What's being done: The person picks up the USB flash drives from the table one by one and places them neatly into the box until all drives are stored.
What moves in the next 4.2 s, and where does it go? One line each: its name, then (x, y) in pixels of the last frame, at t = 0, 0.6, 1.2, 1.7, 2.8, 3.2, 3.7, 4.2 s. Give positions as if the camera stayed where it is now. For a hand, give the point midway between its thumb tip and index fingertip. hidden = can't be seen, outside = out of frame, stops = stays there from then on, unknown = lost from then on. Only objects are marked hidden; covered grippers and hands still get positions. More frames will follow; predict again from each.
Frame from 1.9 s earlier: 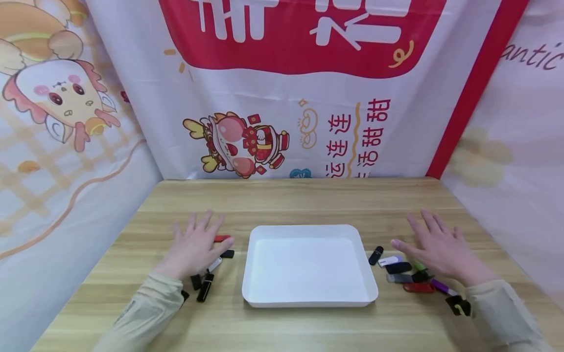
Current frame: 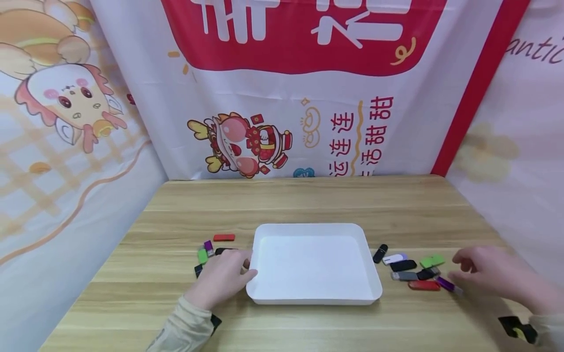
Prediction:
purple USB flash drive: (448, 286) (445, 284) (445, 285) (446, 285) (449, 284) (443, 270) (427, 255) (402, 247)
right hand: (446, 269) (445, 286) (442, 289) (443, 288) (445, 285) (440, 275) (424, 262) (400, 252)

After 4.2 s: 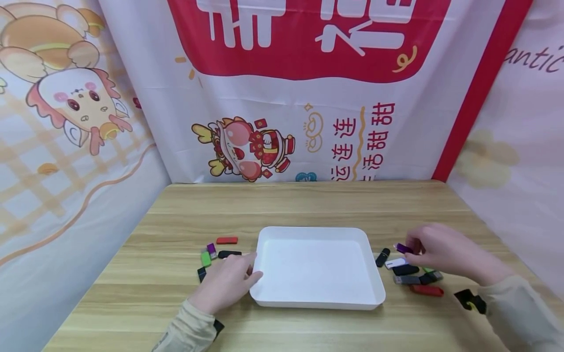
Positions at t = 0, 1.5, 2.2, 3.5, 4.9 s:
purple USB flash drive: (405, 249) (355, 237) (346, 243) hidden (347, 243)
right hand: (402, 255) (352, 243) (343, 246) (340, 241) (413, 254)

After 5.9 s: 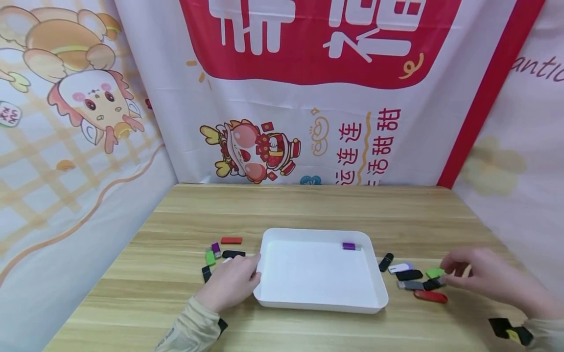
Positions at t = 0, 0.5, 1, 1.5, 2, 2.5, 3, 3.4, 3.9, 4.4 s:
right hand: (435, 277) (433, 289) (434, 293) (433, 295) (434, 297) (434, 297) stops

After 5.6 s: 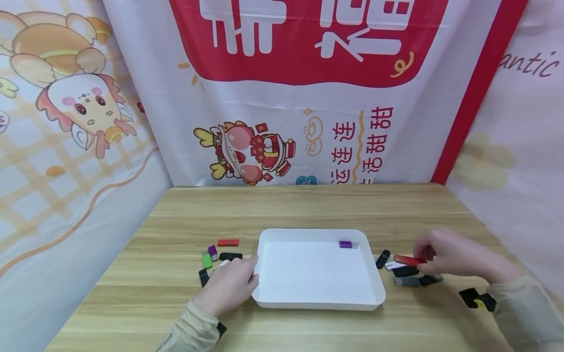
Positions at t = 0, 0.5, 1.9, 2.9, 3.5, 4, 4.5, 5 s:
red USB flash drive: (410, 261) (390, 248) (349, 249) stops
right hand: (412, 265) (390, 252) (352, 250) (350, 248) (349, 247) (348, 248) (364, 239) (391, 245)

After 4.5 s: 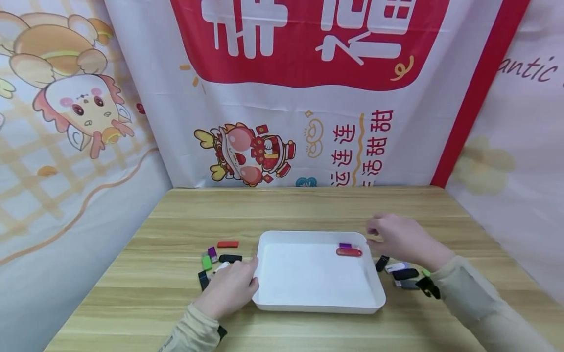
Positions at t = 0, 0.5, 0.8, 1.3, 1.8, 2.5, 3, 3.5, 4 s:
right hand: (364, 242) (391, 248) (404, 258) (425, 278) (429, 281) stops

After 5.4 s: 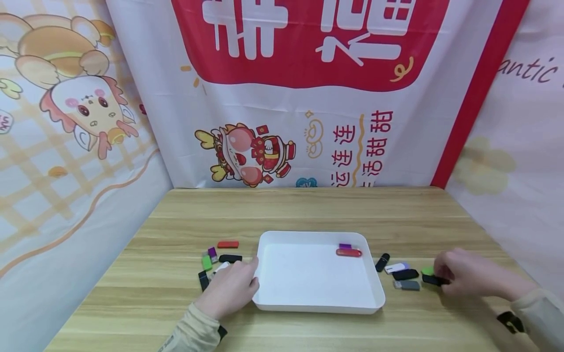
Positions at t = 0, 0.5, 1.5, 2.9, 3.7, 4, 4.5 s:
black USB flash drive: (434, 281) (427, 269) (393, 251) (358, 255) (349, 256) stops
right hand: (438, 283) (427, 273) (392, 255) (360, 259) (350, 258) stops

